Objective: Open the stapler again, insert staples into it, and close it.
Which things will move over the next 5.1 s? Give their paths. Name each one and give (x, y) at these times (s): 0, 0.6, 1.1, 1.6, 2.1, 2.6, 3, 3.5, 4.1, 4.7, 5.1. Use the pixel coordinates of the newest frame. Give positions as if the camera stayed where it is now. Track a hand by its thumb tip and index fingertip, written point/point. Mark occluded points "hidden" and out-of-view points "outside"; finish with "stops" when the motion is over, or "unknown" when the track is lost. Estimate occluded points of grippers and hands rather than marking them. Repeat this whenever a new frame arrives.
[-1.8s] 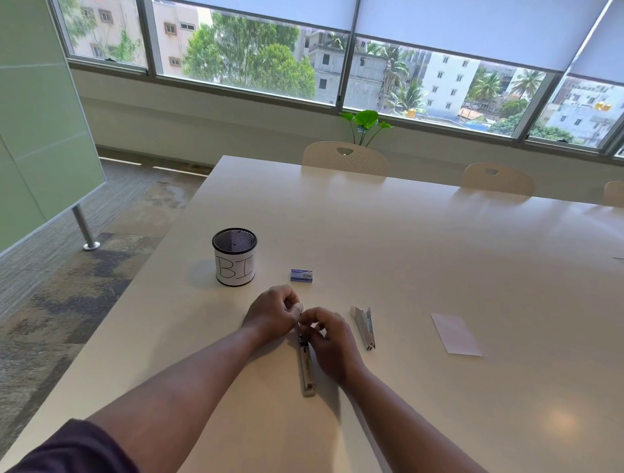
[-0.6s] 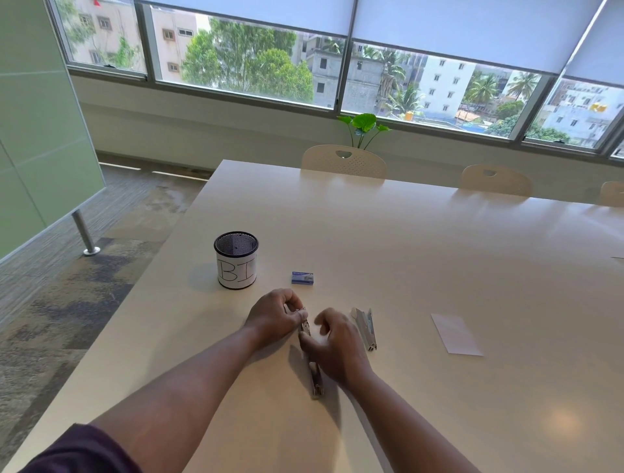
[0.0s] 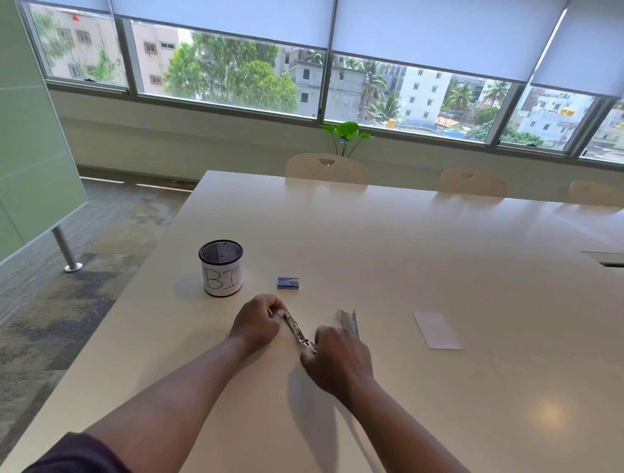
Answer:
silver metal stapler: (302, 338) (300, 325) (296, 320) (298, 322) (290, 318) (284, 328) (283, 331) (281, 330) (289, 321) (295, 317) (309, 319)
left hand: (281, 313)/(283, 315) (282, 313)/(287, 319) (278, 283)/(282, 307) (287, 297)/(291, 303) (281, 306)/(294, 301) (281, 292)/(283, 318) (284, 298)/(277, 320) (280, 299)/(274, 322) (281, 302)/(285, 310) (289, 313)/(284, 317) (285, 302)/(286, 328)
right hand: (312, 344)/(319, 349) (300, 334)/(304, 336) (302, 333)/(299, 332) (294, 328)/(300, 310) (286, 327)/(294, 319) (275, 331)/(290, 328) (272, 333)/(288, 339) (272, 333)/(288, 341) (284, 324)/(296, 323) (291, 326)/(294, 310) (309, 337)/(308, 325)

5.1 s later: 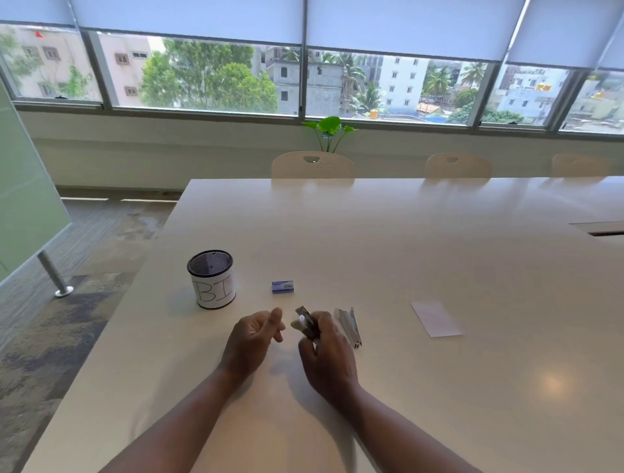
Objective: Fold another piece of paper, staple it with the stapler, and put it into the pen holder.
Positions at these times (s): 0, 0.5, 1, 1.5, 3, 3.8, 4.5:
silver metal stapler: (306, 323) (423, 319) (438, 341) (438, 341) (336, 301) stops
small pale pink paper: (436, 319) (436, 319) (427, 315) (425, 309) (295, 318) (294, 307) (292, 315)
left hand: (280, 307)/(284, 334) (389, 318)/(385, 323) (426, 313)/(411, 291) (415, 305)/(417, 302) (265, 315)/(281, 309) (278, 315)/(284, 310) (275, 310)/(279, 298)
right hand: (308, 341)/(306, 329) (422, 323)/(423, 316) (449, 346)/(440, 333) (449, 352)/(434, 334) (318, 316)/(310, 308) (302, 314)/(302, 310) (316, 322)/(307, 318)

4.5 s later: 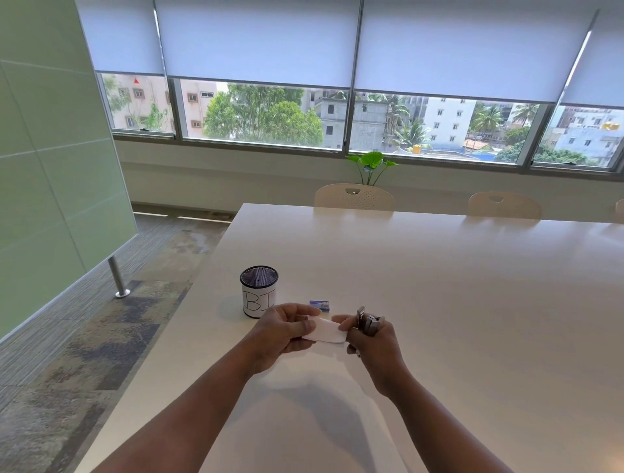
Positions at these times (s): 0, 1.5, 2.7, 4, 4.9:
silver metal stapler: (367, 324) (361, 320) (359, 323) (345, 327) (346, 329)
small pale pink paper: (327, 331) (329, 337) (325, 341) (322, 349) (316, 339)
left hand: (314, 322)/(318, 312) (322, 325)/(317, 313) (320, 327)/(316, 316) (329, 317)/(326, 326) (320, 308)/(318, 319)
right hand: (349, 338)/(341, 333) (336, 318)/(332, 321) (332, 325)/(341, 332) (327, 326)/(330, 338) (326, 328)/(341, 356)

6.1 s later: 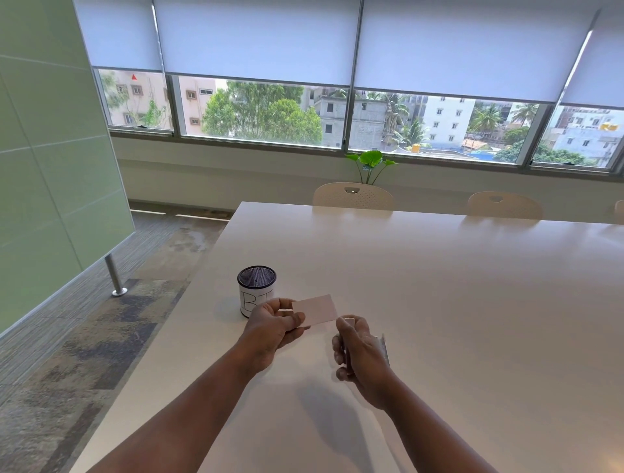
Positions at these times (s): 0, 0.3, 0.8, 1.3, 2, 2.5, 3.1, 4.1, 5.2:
silver metal stapler: (347, 355) (335, 356) (330, 355) (331, 356) (332, 362) (335, 362) (341, 342) (338, 349) (340, 359)
small pale pink paper: (315, 311) (323, 315) (328, 320) (333, 321) (329, 325) (325, 322) (311, 325) (311, 329) (314, 315)
left hand: (303, 317)/(298, 309) (311, 322)/(305, 313) (316, 327)/(312, 319) (324, 319)/(323, 318) (330, 327)/(333, 329) (309, 315)/(319, 316) (309, 327)/(307, 321) (304, 336)/(304, 326) (303, 317)/(305, 308)
right hand: (338, 319)/(337, 327) (326, 323)/(324, 328) (323, 328)/(322, 321) (322, 326)/(318, 322) (323, 328)/(318, 327) (323, 335)/(323, 339) (336, 343)/(347, 348) (341, 317)/(333, 329) (323, 323)/(321, 314)

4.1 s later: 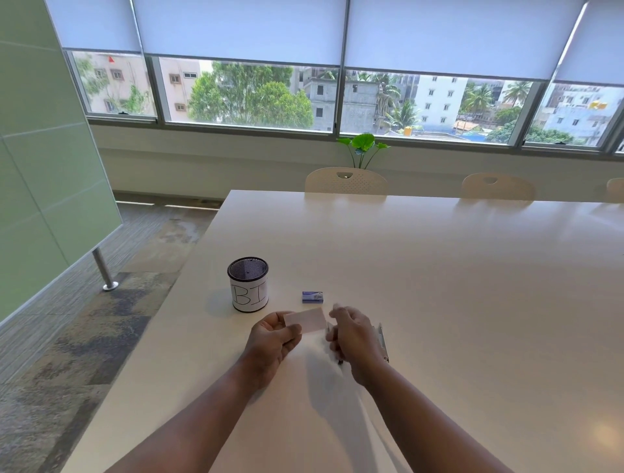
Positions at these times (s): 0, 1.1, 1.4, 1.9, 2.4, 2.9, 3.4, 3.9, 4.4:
small pale pink paper: (306, 321) (308, 307) (307, 305) (309, 302) (311, 304) (307, 305) (302, 318) (306, 310) (302, 310)
left hand: (299, 328)/(298, 318) (297, 310)/(299, 301) (292, 304)/(301, 301) (294, 302)/(304, 300) (295, 304)/(304, 301) (297, 307)/(301, 297) (302, 308)/(299, 304) (300, 329)/(296, 304) (281, 329)/(283, 317)
right hand: (336, 309)/(329, 321) (318, 315)/(316, 306) (323, 303)/(314, 302) (327, 294)/(317, 300) (327, 307)/(321, 299) (325, 311)/(320, 299) (317, 318)/(315, 311) (321, 314)/(329, 297) (319, 310)/(319, 302)

